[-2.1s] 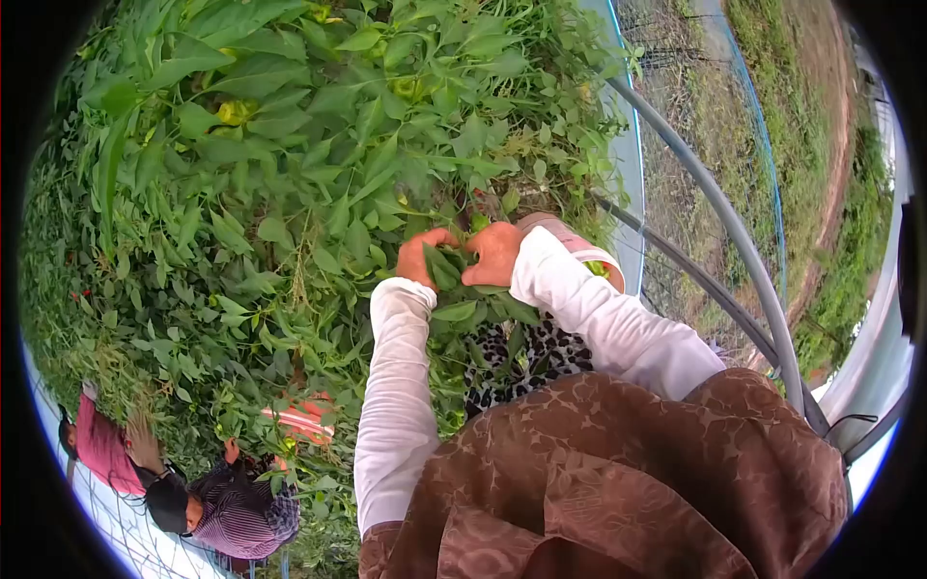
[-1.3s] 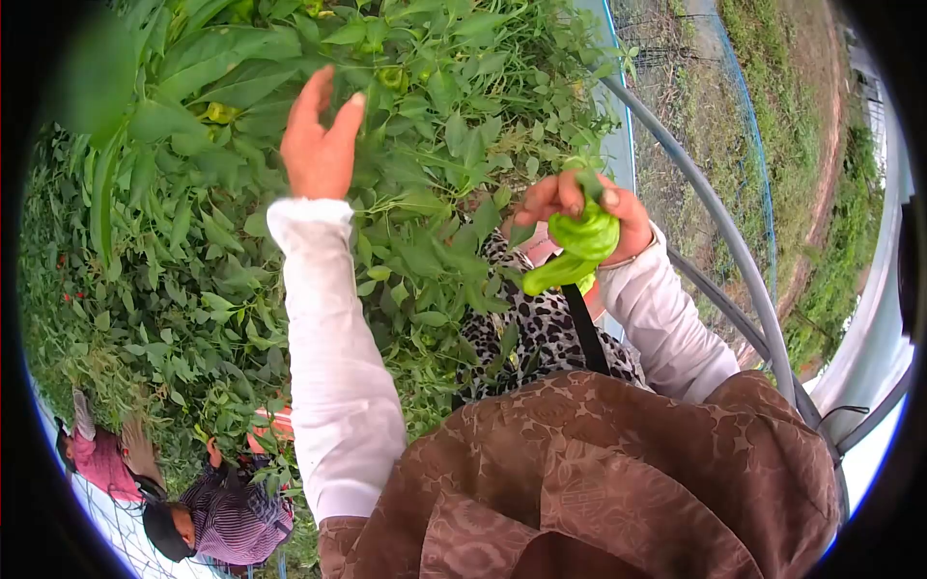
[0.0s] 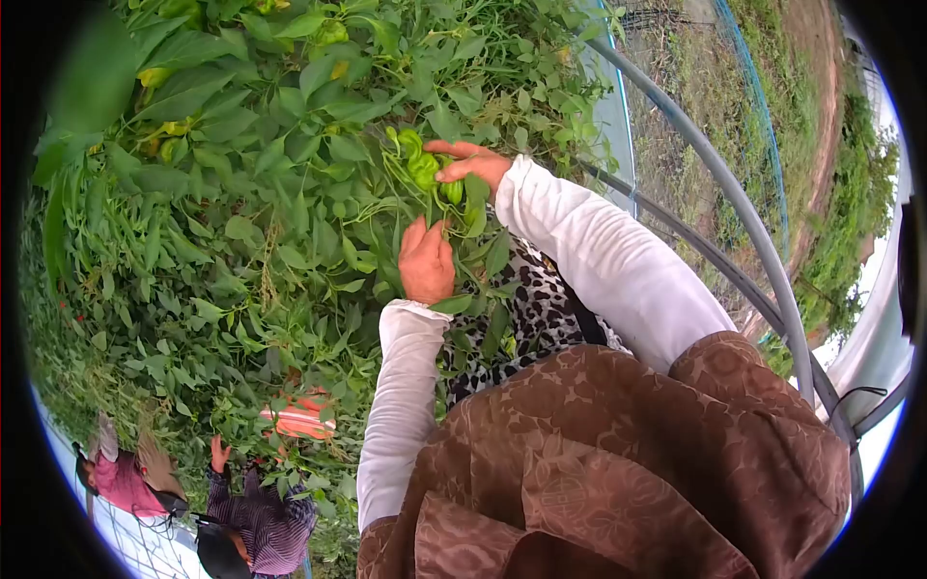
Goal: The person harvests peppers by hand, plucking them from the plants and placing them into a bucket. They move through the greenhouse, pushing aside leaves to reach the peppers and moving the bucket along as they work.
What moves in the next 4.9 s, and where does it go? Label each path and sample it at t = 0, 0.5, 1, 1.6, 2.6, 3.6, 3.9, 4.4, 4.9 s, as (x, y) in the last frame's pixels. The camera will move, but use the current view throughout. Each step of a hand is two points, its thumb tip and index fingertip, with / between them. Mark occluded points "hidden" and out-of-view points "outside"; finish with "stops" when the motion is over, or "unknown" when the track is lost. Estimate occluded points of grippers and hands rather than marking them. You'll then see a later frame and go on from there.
pale pink plastic bucket: (562, 227) (562, 227) (562, 227) (569, 263) (576, 231) outside outside outside outside
long wrinkled green pepper: (426, 169) (392, 220) (417, 289) hidden hidden hidden hidden hidden hidden
left hand: (441, 242)/(446, 223) (447, 266)/(442, 252) (420, 266)/(423, 248) (414, 303)/(389, 281) (416, 352)/(404, 339) (409, 388)/(394, 381) (418, 397)/(405, 392) (314, 353)/(285, 345) (126, 178)/(101, 159)
right hand: (441, 183)/(426, 155) (425, 241)/(403, 194) (457, 309)/(426, 276) (574, 313)/(586, 285) (560, 282)/(552, 274) (539, 26)/(526, 28) outside (367, 9)/(351, 1) (269, 71)/(252, 45)

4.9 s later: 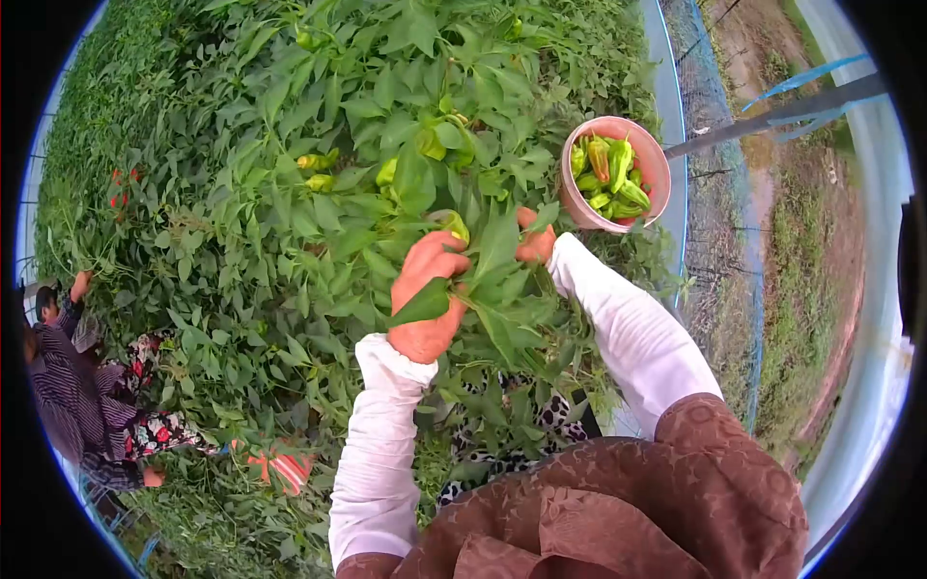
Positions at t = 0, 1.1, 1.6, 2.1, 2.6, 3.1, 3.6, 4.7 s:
green pepper: hidden hidden hidden hidden hidden (444, 235) (446, 249) (524, 173)
left hand: (461, 288)/(460, 263) (353, 407)/(362, 393) (348, 416)/(366, 404) (361, 436)/(373, 427) (377, 421)/(389, 418) (372, 402)/(377, 394) (383, 386)/(366, 369) (395, 395)/(391, 381)
right hand: (503, 249)/(496, 217) (499, 248)/(500, 220) (502, 225)/(503, 220) (523, 261)/(519, 247) (410, 159)/(401, 157) (465, 224)/(445, 208) (482, 257)/(469, 232) (481, 129)/(489, 92)

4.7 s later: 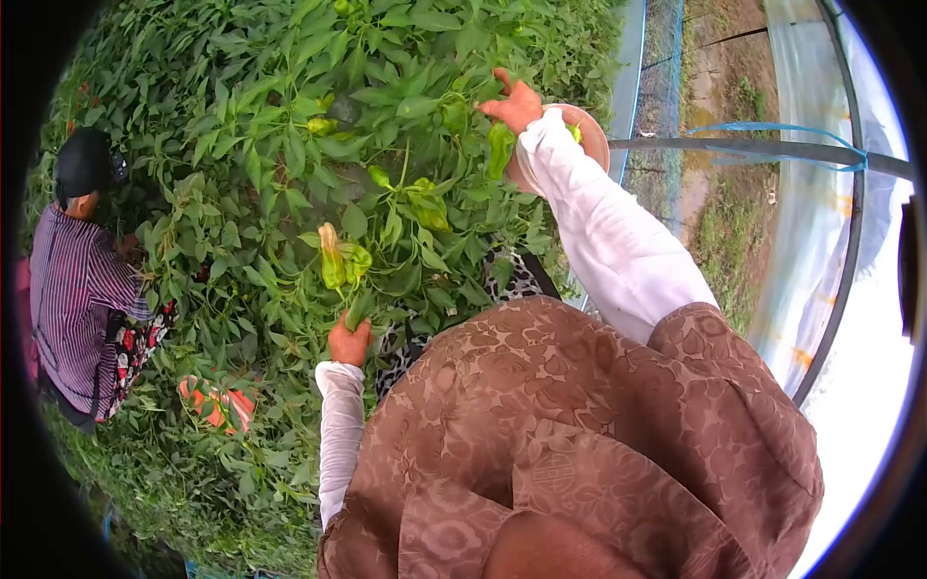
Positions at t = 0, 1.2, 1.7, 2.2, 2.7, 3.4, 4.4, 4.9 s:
plump green pepper: (429, 207) (429, 207) (429, 207) (494, 258) (480, 262) hidden hidden hidden
left hand: (365, 319)/(360, 307) (409, 162)/(408, 156) (407, 200)/(413, 193) (440, 196)/(449, 193) (382, 173)/(393, 168) (336, 201)/(356, 195) (376, 257)/(392, 243) (445, 269)/(426, 252)
right hand: (475, 111)/(485, 80) (474, 205)/(451, 189) (460, 186)/(432, 170) (495, 237)/(502, 218) (530, 244)/(517, 218) (491, 144)/(476, 129) (428, 287)/(397, 282) (495, 289)/(463, 289)

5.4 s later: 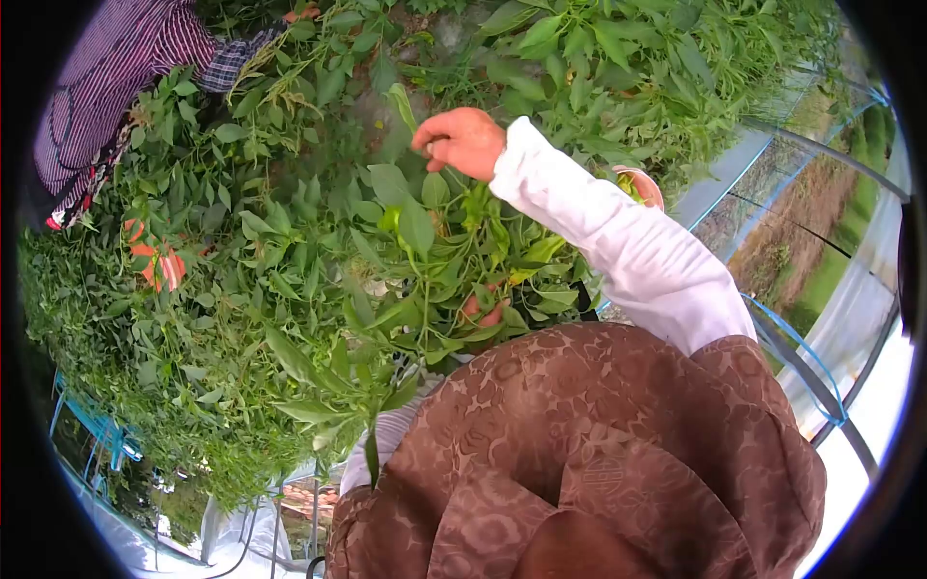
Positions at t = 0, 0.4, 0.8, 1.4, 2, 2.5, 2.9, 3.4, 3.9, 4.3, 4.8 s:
pale pink plastic bucket: (634, 188) (634, 188) (634, 188) (634, 188) (634, 188) (634, 188) (620, 225) (625, 218) stops
long light green pepper: hidden (427, 249) (375, 192) (426, 209) hidden hidden hidden hidden hidden hidden hidden
left hand: (501, 305)/(491, 272) (488, 309)/(480, 280) (479, 298)/(474, 272) (473, 254)/(471, 228) (437, 205)/(437, 190) (443, 200)/(444, 192) (466, 215)/(466, 209) (457, 161)/(451, 158) (348, 130)/(346, 135) (320, 174)/(316, 188) (348, 172)/(336, 176)
right hand: (436, 151)/(422, 146) (412, 242)/(430, 224) (396, 223)/(391, 167) (431, 272)/(447, 211) (650, 278)/(656, 262) (608, 289)/(617, 262) (680, 277)/(691, 255) (759, 282)/(764, 274) (740, 315)/(742, 308) stops

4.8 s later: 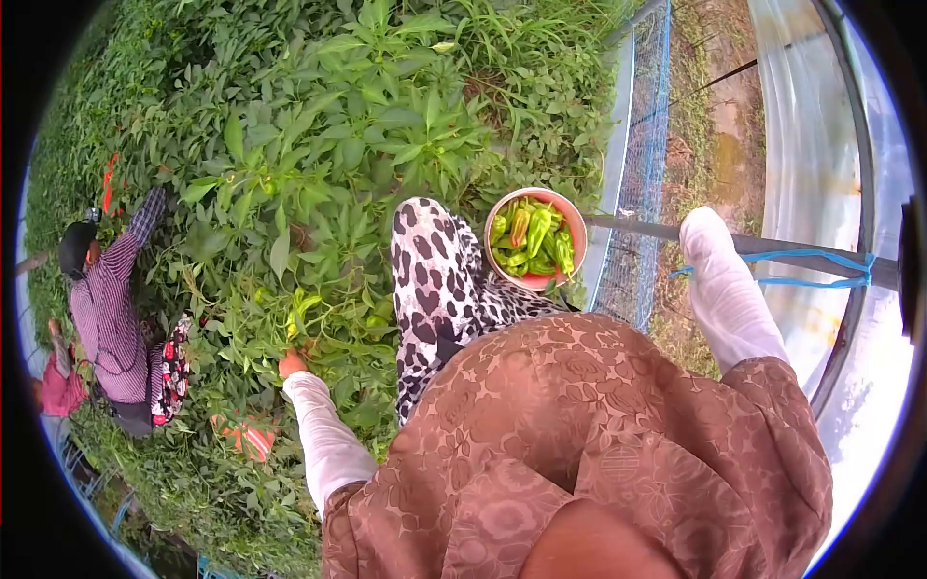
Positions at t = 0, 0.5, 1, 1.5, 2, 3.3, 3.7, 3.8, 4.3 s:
left hand: (297, 344)/(295, 348) (284, 295)/(271, 302) (363, 107)/(361, 77) (333, 194)/(330, 207) (338, 210)/(341, 217) (339, 207)/(343, 213) (346, 217)/(347, 221) (346, 215)/(345, 218) (345, 211)/(343, 212)
right hand: (694, 232)/(695, 224) (695, 221)/(696, 216) (683, 238)/(686, 235) (681, 230)/(687, 233) (530, 110)/(523, 106) (405, 124)/(397, 125) (392, 116)/(389, 117) (396, 123)/(394, 123) (415, 138)/(412, 138)

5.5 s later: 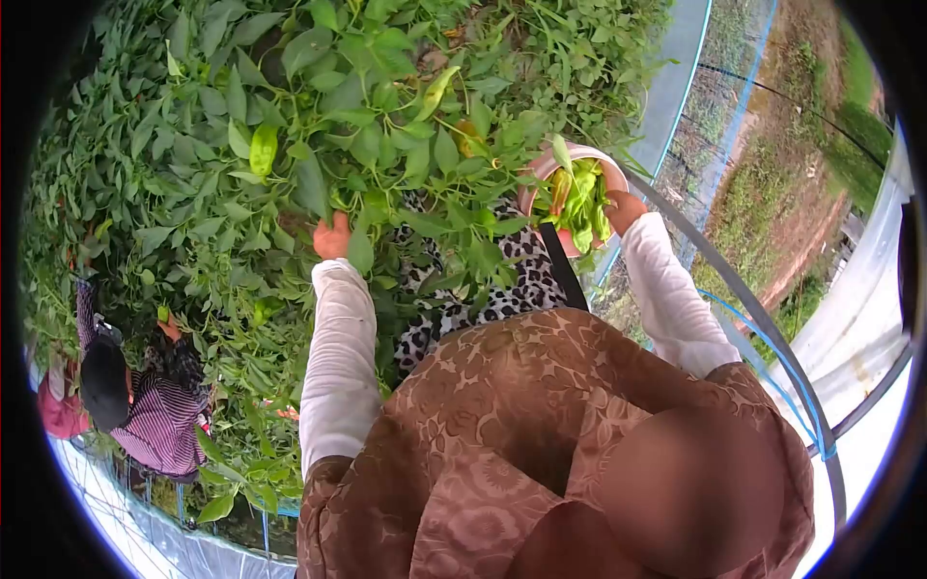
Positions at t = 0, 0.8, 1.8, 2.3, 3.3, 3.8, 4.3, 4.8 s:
large ridged green pepper: (262, 149) (286, 147) (218, 141) (257, 145) (266, 190) (325, 161) (281, 207) (287, 211)
left hand: (337, 209)/(334, 213) (338, 220)/(324, 209) (243, 213)/(232, 194) (272, 209)/(253, 191) (257, 193)/(270, 168) (353, 163)/(335, 148) (304, 198)/(292, 187) (304, 206)/(298, 190)
right hand: (603, 202)/(598, 188) (309, 173)/(298, 133) (250, 156)/(233, 119) (281, 143)/(264, 122) (312, 184)/(293, 167) (330, 93)/(310, 67) (300, 110)/(298, 105) (307, 108)/(306, 98)

